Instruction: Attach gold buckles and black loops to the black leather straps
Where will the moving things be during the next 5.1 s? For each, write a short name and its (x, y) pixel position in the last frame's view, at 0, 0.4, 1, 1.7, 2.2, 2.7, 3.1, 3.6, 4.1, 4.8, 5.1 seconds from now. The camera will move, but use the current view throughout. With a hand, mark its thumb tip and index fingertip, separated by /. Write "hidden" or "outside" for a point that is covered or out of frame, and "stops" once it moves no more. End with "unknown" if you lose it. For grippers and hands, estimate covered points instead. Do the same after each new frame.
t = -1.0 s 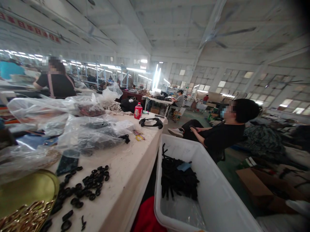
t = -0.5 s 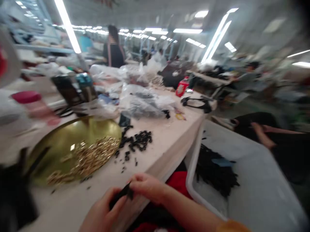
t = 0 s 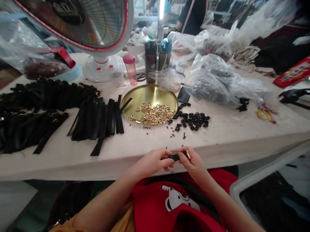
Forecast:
black leather strap with gold buckle: (174, 157) (172, 161) (154, 140) (147, 140) stops
black leather strap: (118, 116) (118, 116) (118, 116) (117, 112) (163, 156) (164, 155) (163, 151) (164, 148) (165, 152) (164, 145) (163, 143)
small black loop: hidden hidden hidden hidden (184, 122) (182, 136) (179, 135) (179, 135) (174, 145) (172, 140) (172, 138)
left hand: (173, 163)/(177, 160) (174, 165)/(177, 166) (160, 141)/(159, 133) (118, 113)/(119, 108) (170, 147)/(171, 148) (171, 147)/(174, 147) (169, 146)/(172, 145) (164, 149)/(170, 148) (169, 150)/(167, 156) (168, 145)/(169, 151) (168, 143)/(169, 149)
right hand: (179, 154)/(178, 154) (176, 160)/(174, 160) (166, 138)/(167, 132) (170, 137)/(167, 135) (185, 126)/(181, 123) (182, 134)/(183, 135) (179, 133)/(179, 134) (181, 135)/(181, 134) (176, 146)/(176, 145) (175, 140)/(174, 137) (175, 138)/(174, 135)

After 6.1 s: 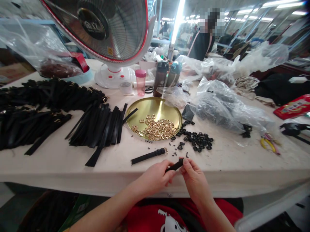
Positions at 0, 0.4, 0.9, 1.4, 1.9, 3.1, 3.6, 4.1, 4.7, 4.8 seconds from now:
black leather strap: (168, 170) (157, 152) (145, 142) (153, 155) (170, 168) (168, 167) (172, 170) (175, 173) (174, 165) (174, 166)
gold buckle: hidden hidden (160, 126) (164, 154) (179, 169) (173, 165) (174, 168) (177, 171) (175, 167) (175, 168)
left hand: (174, 170)/(175, 170) (161, 152)/(164, 154) (148, 140)/(149, 144) (162, 154)/(161, 156) (177, 170)/(177, 172) (174, 168)/(172, 176) (175, 173)/(176, 179) (177, 174)/(176, 180) (174, 164)/(173, 176) (174, 165)/(174, 177)
right hand: (183, 160)/(180, 158) (171, 147)/(168, 147) (161, 127)/(163, 129) (165, 156)/(168, 161) (179, 170)/(180, 174) (175, 166)/(173, 164) (175, 173)/(174, 166) (178, 176)/(177, 169) (179, 172)/(179, 166) (178, 171)/(177, 167)

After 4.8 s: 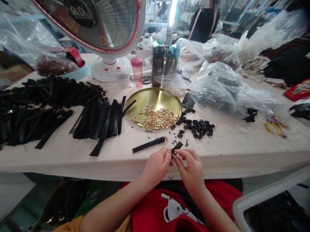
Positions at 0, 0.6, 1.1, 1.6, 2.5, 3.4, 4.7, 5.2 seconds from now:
black leather strap: (171, 151) (171, 155) (172, 154) (172, 154) (171, 153) (171, 155) stops
left hand: (171, 150)/(172, 162) (171, 153)/(170, 165) (171, 151)/(171, 163) (172, 151)/(173, 163) (172, 152)/(175, 162) (174, 158)/(174, 159) stops
right hand: (176, 156)/(175, 153) (176, 162)/(171, 161) (175, 163)/(171, 160) (175, 160)/(171, 158) (176, 154)/(175, 156) (176, 156)/(177, 158) (180, 155)/(178, 154) (178, 159)/(177, 156)

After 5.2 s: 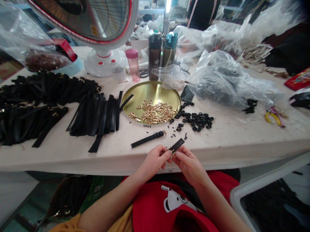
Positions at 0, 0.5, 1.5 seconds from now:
gold buckle: (173, 151) (173, 153) (168, 148)

